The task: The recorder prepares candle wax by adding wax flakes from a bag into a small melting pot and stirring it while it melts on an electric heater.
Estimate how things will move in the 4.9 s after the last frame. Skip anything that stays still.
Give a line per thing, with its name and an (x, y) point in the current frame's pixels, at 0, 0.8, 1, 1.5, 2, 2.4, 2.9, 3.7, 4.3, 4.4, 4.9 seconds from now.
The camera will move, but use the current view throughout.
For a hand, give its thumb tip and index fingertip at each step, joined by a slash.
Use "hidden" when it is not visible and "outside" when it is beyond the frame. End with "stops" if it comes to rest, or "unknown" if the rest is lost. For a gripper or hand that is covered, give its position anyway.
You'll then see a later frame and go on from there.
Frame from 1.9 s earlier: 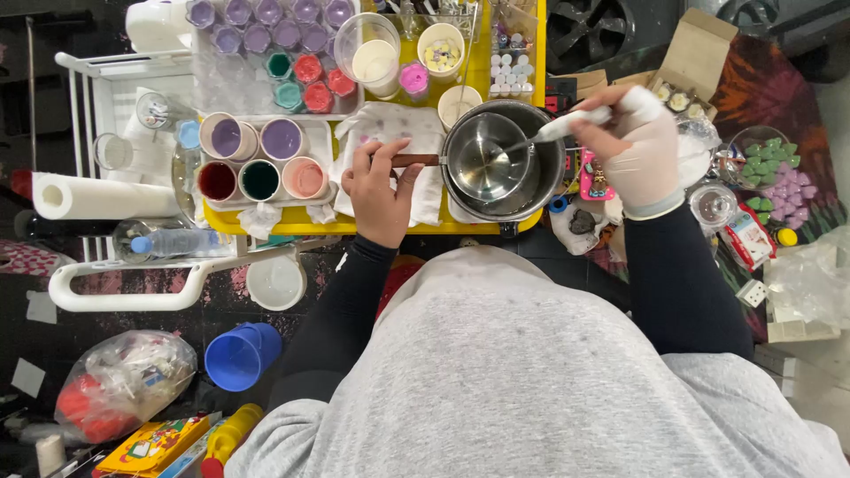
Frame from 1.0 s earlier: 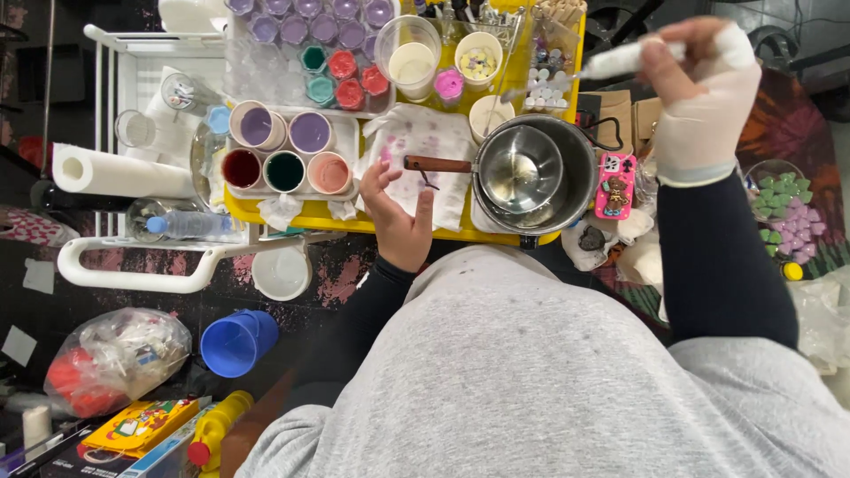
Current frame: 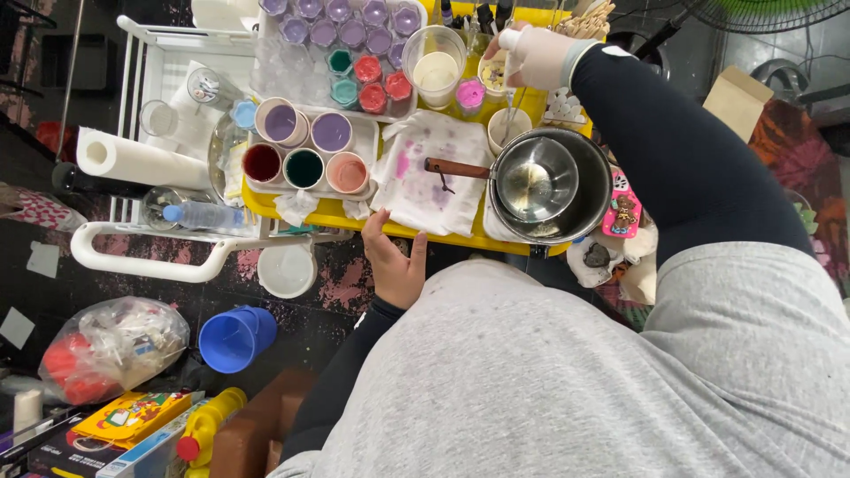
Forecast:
white probe thermometer: (510, 64) (456, 40) stops
clear plastic bag of white wax flakes: (722, 221) (722, 221) (722, 221) (690, 134) (712, 127) (814, 217) outside (509, 346) (440, 258) (442, 264) (445, 233)
left hand: (423, 235)/(382, 212) (474, 264)/(480, 259) (521, 259)/(533, 260) (533, 254)/(541, 249) (533, 249)/(540, 237) (534, 286)/(546, 269) (590, 291)/(607, 201) (455, 171)/(472, 170) (431, 155)/(452, 168) (440, 154)/(478, 150) (356, 173)/(303, 113)
right hand: (512, 84)/(488, 59) (716, 172)/(702, 161) (709, 167)/(707, 164) (608, 153)/(601, 153) (753, 129)/(760, 118) (816, 220)/outside (839, 384)/outside (547, 312)/(646, 261) (429, 251)/(497, 176) (427, 222)/(479, 160) (466, 132)/(455, 135)

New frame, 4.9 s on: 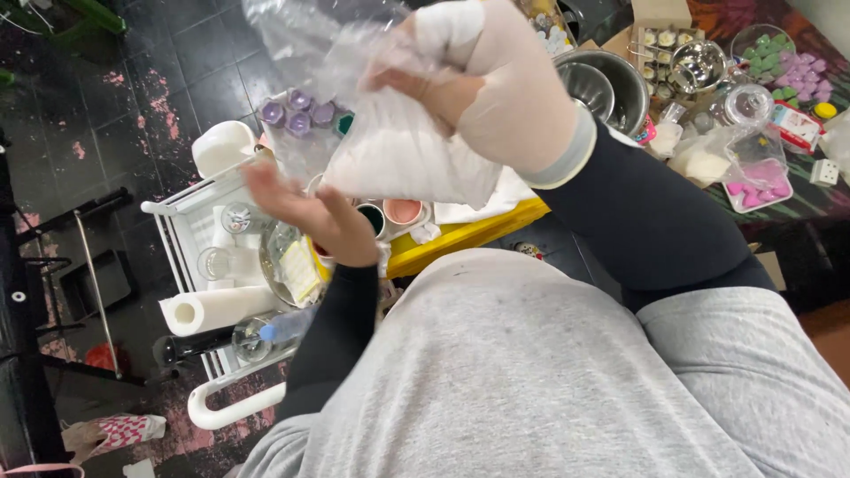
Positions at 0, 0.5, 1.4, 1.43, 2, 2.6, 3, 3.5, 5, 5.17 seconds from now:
clear plastic bag of white wax flakes: (396, 139) (412, 135) (403, 138) (401, 136) (402, 149) (407, 150) (411, 147) (418, 144) (424, 135) (425, 135)
left hand: (331, 188)/(261, 168) (383, 200)/(417, 148) (380, 182)/(367, 162) (379, 182)/(365, 162) (364, 191)/(349, 176) (357, 190)/(340, 174) (356, 186)/(351, 183) (367, 167)/(347, 146) (370, 135)/(354, 109) (372, 134)/(355, 107)
right hand: (384, 75)/(378, 86) (425, 45)/(405, 68) (542, 20)/(542, 8) (540, 23)/(543, 11) (526, 37)/(522, 38) (530, 50)/(520, 52) (540, 50)/(536, 48) (542, 63)/(548, 58) stops

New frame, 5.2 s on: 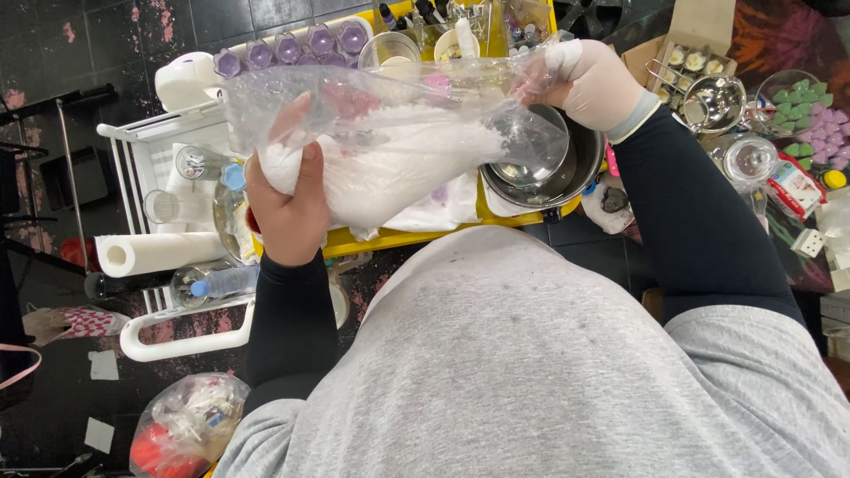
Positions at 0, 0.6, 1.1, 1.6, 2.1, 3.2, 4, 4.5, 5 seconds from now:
clear plastic bag of white wax flakes: (385, 146) (387, 143) (393, 139) (397, 135) (397, 133) (396, 132) (396, 130) (384, 148) (383, 151)
left hand: (316, 143)/(304, 106) (312, 137)/(299, 102) (322, 126)/(308, 87) (328, 117)/(317, 80) (329, 106)/(316, 63) (322, 98)/(311, 54) (314, 98)/(300, 53) (290, 133)/(274, 94) (295, 144)/(279, 106)
right hand: (528, 96)/(534, 93) (530, 100)/(539, 97) (530, 108)/(525, 102) (530, 114)/(526, 106) (531, 113)/(526, 106) (532, 109)/(531, 105) (528, 110)/(528, 103) (521, 92)/(516, 93) (510, 101)/(507, 94)

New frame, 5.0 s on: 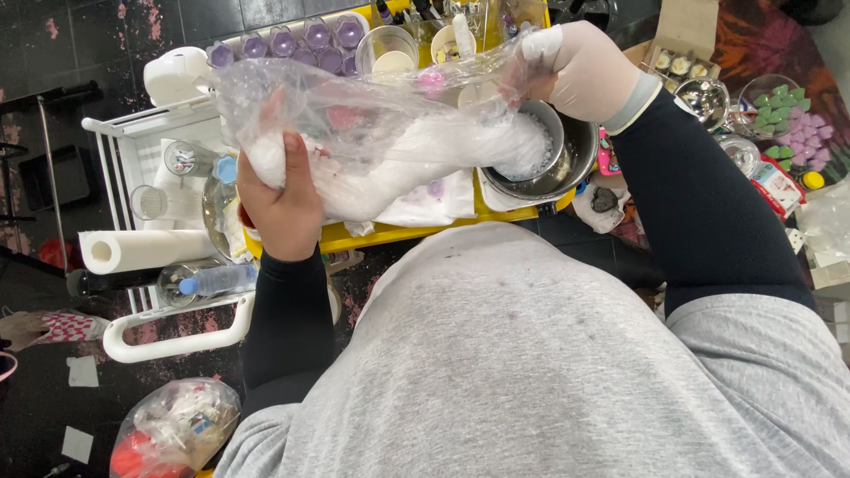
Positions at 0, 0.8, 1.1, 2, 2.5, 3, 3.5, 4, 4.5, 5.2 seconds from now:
clear plastic bag of white wax flakes: (382, 145) (386, 149) (399, 157) (411, 167) (412, 169) (387, 180) (382, 170) (378, 186) (392, 219) (404, 189)
left hand: (294, 135)/(278, 97) (296, 149)/(278, 116) (317, 170)/(314, 152) (351, 185)/(348, 172) (355, 189)/(363, 180) (336, 195)/(345, 182) (360, 165)/(373, 151) (351, 170)/(410, 134) (356, 182)/(422, 137) (327, 139)/(381, 109)
right hand: (509, 97)/(506, 89) (506, 85)/(501, 82) (491, 85)/(489, 86) (465, 111)/(480, 105) (448, 128)/(443, 113) (398, 147)/(405, 134) (284, 96)/(271, 59) (284, 98)/(276, 54) (326, 169)/(301, 120) (389, 71)/(378, 43)

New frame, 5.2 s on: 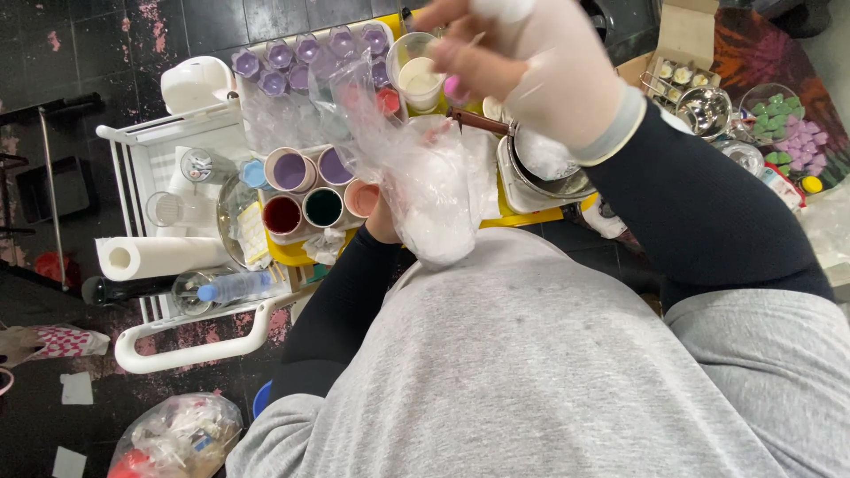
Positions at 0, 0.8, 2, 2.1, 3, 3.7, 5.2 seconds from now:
clear plastic bag of white wax flakes: (425, 186) (422, 184) (386, 166) (390, 166) (412, 151) (422, 155) (434, 148)
small steel melting pot with wooden handle: (547, 142) (546, 132) (597, 112) stops
left hand: (352, 134)/(403, 107) (345, 146)/(394, 118) (350, 149)/(411, 111) (349, 151)/(409, 114) (379, 184)/(381, 161) (424, 182)/(338, 132) (428, 116)/(451, 56)
right hand: (438, 60)/(425, 34) (460, 137)/(472, 129) (418, 123)/(440, 114) (426, 121)/(444, 117) (448, 98)/(474, 86) (458, 100)/(483, 84) (457, 151)/(431, 158)

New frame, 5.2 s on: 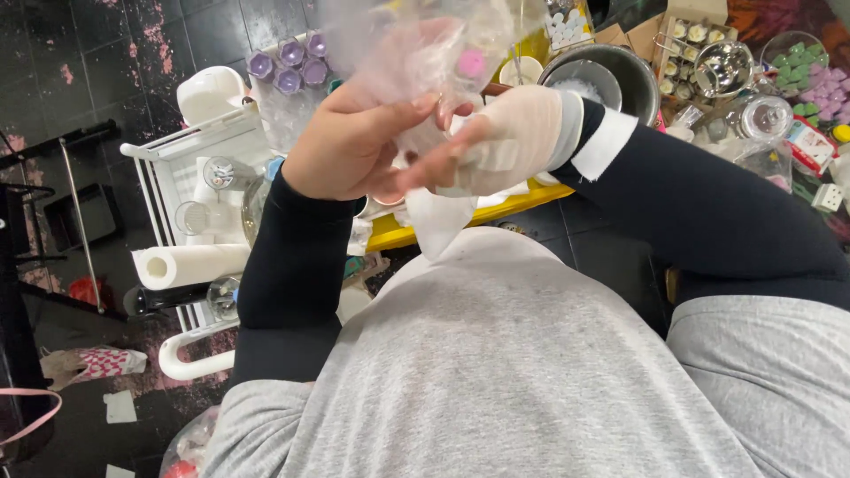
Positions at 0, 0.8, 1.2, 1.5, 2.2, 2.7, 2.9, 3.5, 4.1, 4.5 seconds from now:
clear plastic bag of white wax flakes: (432, 133) (406, 148) (388, 111) (477, 121) outside (846, 53) (785, 47) (768, 33) (812, 10) (812, 10)
left hand: (420, 100)/(438, 37) (373, 153)/(425, 140) (406, 166)/(341, 107) (470, 174)/(425, 139) (652, 223)/(714, 251) (632, 210)/(669, 197) (627, 209)/(657, 193) (645, 201)/(670, 184) (652, 186)/(676, 172) (626, 223)/(639, 224)
right hand: (456, 135)/(430, 144) (431, 113)/(403, 80) (471, 110)/(451, 56) (536, 84)/(519, 49) (711, 215)/(696, 168) (737, 110)/(751, 106) (710, 97)/(709, 102) (692, 101)/(697, 96) (722, 90)/(739, 75) (796, 129)/(798, 118)

